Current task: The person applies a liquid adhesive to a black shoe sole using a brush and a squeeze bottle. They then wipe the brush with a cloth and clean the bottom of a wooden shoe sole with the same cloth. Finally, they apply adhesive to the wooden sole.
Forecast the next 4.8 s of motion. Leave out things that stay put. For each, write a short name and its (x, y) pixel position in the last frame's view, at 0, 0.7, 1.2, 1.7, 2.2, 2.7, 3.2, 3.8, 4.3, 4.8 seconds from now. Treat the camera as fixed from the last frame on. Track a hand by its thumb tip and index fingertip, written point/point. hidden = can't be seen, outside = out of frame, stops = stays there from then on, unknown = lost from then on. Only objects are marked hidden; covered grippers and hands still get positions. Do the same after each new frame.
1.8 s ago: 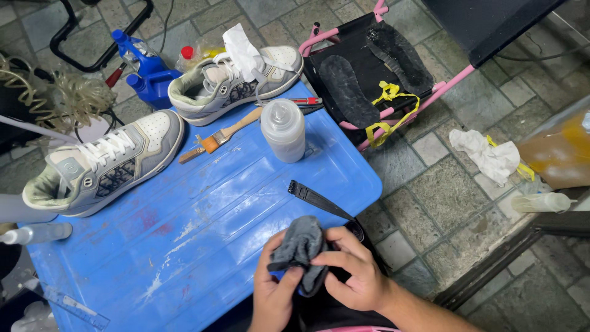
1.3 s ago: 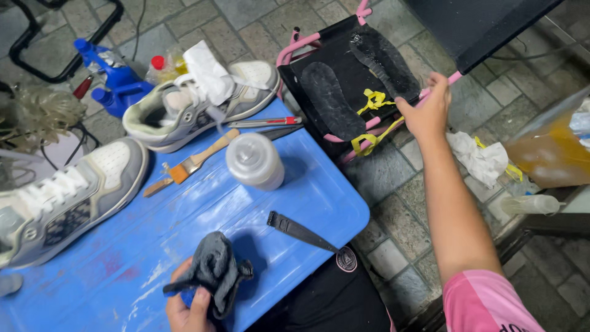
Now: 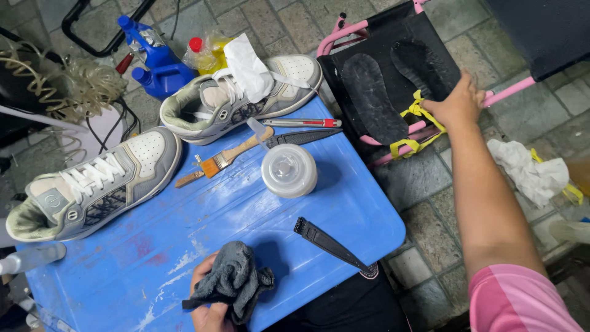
grey and blue cloth: (232, 279) (239, 279) (226, 312) outside (137, 331) (131, 290) (154, 279) (148, 270) (137, 269) (136, 279)
black plastic brush: (330, 244) (330, 244) (330, 244) (330, 244) (333, 214) (189, 256) (186, 241) (187, 249) (178, 256) (186, 261)
black rubber sole: (421, 70) (390, 124) hidden hidden hidden hidden hidden hidden hidden hidden
left hand: (225, 293)/(218, 257) (238, 288)/(223, 259) outside/(177, 328) outside/(105, 326) outside/(143, 331) (158, 307)/(128, 296) (164, 290)/(151, 269) (129, 276)/(121, 271) (97, 282)/(119, 276) (128, 295)/(129, 273)
right hand: (423, 107)/(469, 70) (325, 319)/(336, 268) (252, 275)/(249, 247) (242, 320)/(237, 291) (337, 229)/(345, 218) (202, 258)/(197, 250) (194, 239)/(193, 235) (193, 244)/(192, 241) (191, 258)/(180, 251) (190, 263)/(180, 251)

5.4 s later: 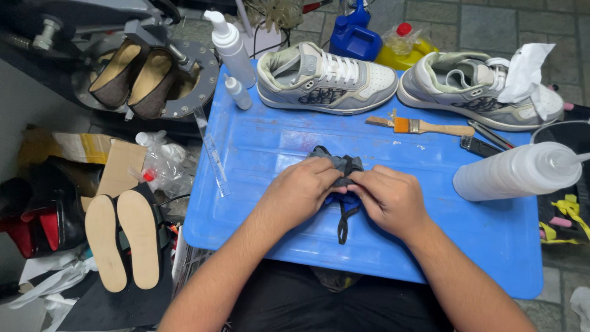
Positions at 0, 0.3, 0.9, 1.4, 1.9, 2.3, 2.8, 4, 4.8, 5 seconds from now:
grey and blue cloth: (337, 179) (344, 180) (349, 200) (339, 211) (330, 185) (331, 182) (337, 184) (353, 196) (337, 172) (328, 174)
black plastic brush: (356, 179) (364, 176) (366, 174) (366, 174) (379, 164) (362, 174) (363, 176) (370, 164) (385, 156) (393, 162)
left hand: (345, 190)/(341, 175) (348, 181)/(345, 174) (350, 190)/(340, 180) (345, 189)/(335, 185) (321, 164)/(317, 153) (316, 158)/(312, 137) (337, 175)/(333, 156) (345, 165)/(347, 150) (324, 155)/(316, 146) (364, 182)/(362, 157)
right hand: (351, 187)/(352, 178) (357, 183)/(351, 178) (367, 180)/(367, 172) (371, 179)/(368, 170) (375, 166)/(371, 163) (358, 177)/(354, 171) (356, 179)/(355, 168) (362, 167)/(360, 163) (386, 159)/(382, 154) (390, 165)/(392, 154)

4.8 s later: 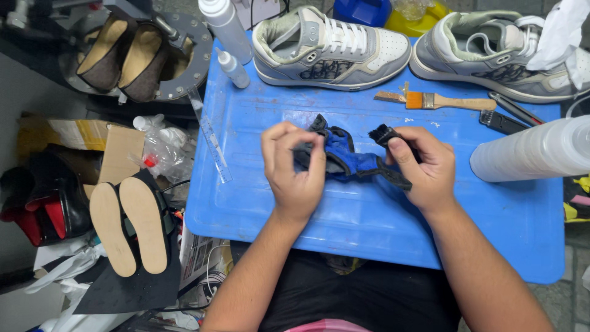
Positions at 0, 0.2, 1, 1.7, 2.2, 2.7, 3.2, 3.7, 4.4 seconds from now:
grey and blue cloth: (339, 155) (245, 144) stops
black plastic brush: (394, 142) (403, 146) hidden hidden (316, 177) (280, 154) (290, 160) (295, 154) (300, 159)
green-strap sandal with tan sole: (145, 225) (145, 225) (145, 225) (145, 225) (145, 225) (145, 225) (145, 225) (145, 225) (69, 246)
green-strap sandal with tan sole: (112, 229) (112, 229) (112, 229) (112, 229) (112, 229) (112, 226) (114, 221) (99, 228) (111, 237)
left hand: (324, 142)/(314, 132) (368, 172)/(366, 145) (150, 102)/(122, 70) (142, 157)/(114, 137) outside (134, 232)/(101, 239) (138, 231)/(88, 231) (125, 233)/(79, 242) (168, 228)/(120, 226)
right hand: (393, 143)/(389, 137) (398, 149)/(400, 137) (405, 227)/(430, 228) (401, 231)/(430, 236) (300, 193)/(316, 174) (270, 164)/(281, 148) (277, 165)/(290, 159) (277, 162)/(298, 161) (276, 154)/(296, 161)

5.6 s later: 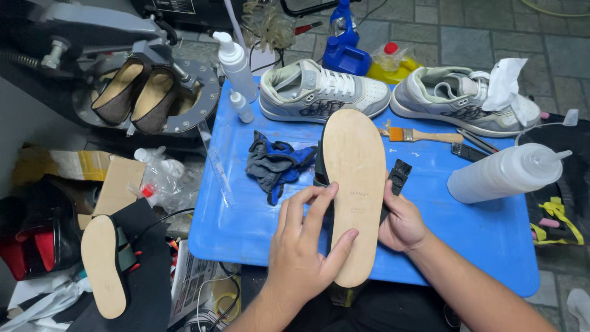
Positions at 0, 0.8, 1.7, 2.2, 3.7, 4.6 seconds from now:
grey and blue cloth: (277, 165) (277, 165) (277, 165) (277, 165) (249, 169) (326, 247)
black plastic brush: (396, 182) (400, 187) (407, 181) (370, 180) (402, 154) (402, 154)
green-strap sandal with tan sole: (355, 194) (357, 180) (358, 187) (291, 219) (194, 231) (279, 197)
left hand: (354, 235)/(330, 184) (367, 216)/(339, 157) (278, 190)/(265, 169) (262, 214)/(285, 193) (164, 231)/(197, 201) (246, 195)/(290, 185)
right hand: (388, 180)/(355, 174) (392, 181)/(370, 158) (390, 174)/(376, 172) (356, 184)/(348, 183) (264, 186)/(247, 156) (323, 284)/(339, 265)

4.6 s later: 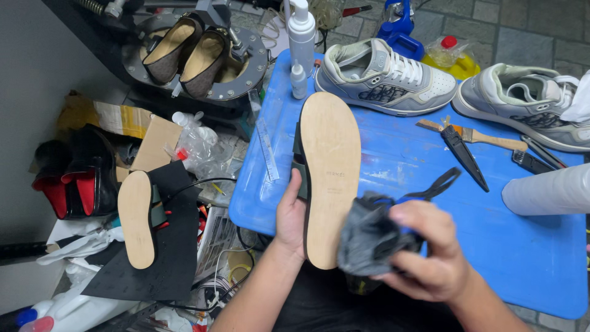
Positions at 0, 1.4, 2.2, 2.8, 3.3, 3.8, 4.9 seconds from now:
grey and blue cloth: (378, 235) (409, 208) (458, 207) (430, 210) (447, 204) (425, 202) (330, 208)
left hand: (292, 171)/(339, 167) (286, 166)/(338, 160) (318, 173)/(307, 159) (439, 243)/(421, 207) (429, 242)/(440, 224) (346, 244)/(314, 188) (324, 251)/(291, 201)
right hand: (372, 272)/(395, 255) (429, 192)/(435, 181) (467, 195)/(440, 174) (435, 216)/(420, 194) (459, 205)/(441, 183) (409, 222)/(437, 198) (340, 227)/(339, 202)

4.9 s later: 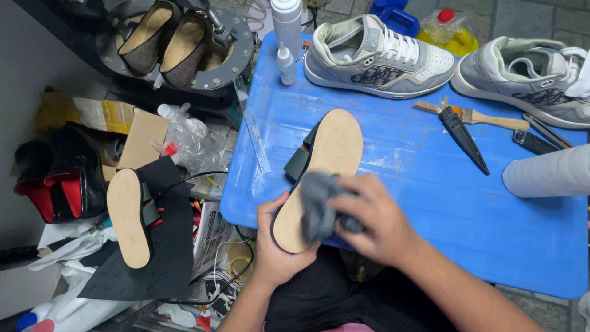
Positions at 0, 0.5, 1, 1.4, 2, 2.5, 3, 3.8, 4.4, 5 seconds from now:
grey and blue cloth: (324, 205) (366, 163) (373, 153) (365, 175) (293, 275) (426, 140) (437, 152) stops
green-strap sandal with tan sole: (321, 178) (316, 194) (320, 197) (317, 184) (341, 177) (311, 197) (373, 201) (347, 213) (314, 178) (306, 146)
left hand: (321, 245)/(286, 196) (304, 263)/(281, 214) (309, 265)/(287, 216) (305, 258)/(276, 208) (312, 246)/(287, 206) (283, 274)/(256, 221) (345, 305)/(319, 231) (431, 235)/(382, 139) (275, 87)/(268, 113) (265, 81)/(253, 90)
right hand: (337, 221)/(335, 197) (371, 186)/(379, 162) (381, 171)/(386, 149) (371, 196)/(376, 173) (312, 283)/(300, 285) (416, 158)/(442, 125) (432, 205)/(361, 169) (392, 207)/(355, 187) (352, 145)/(325, 151) (383, 170)/(398, 135)

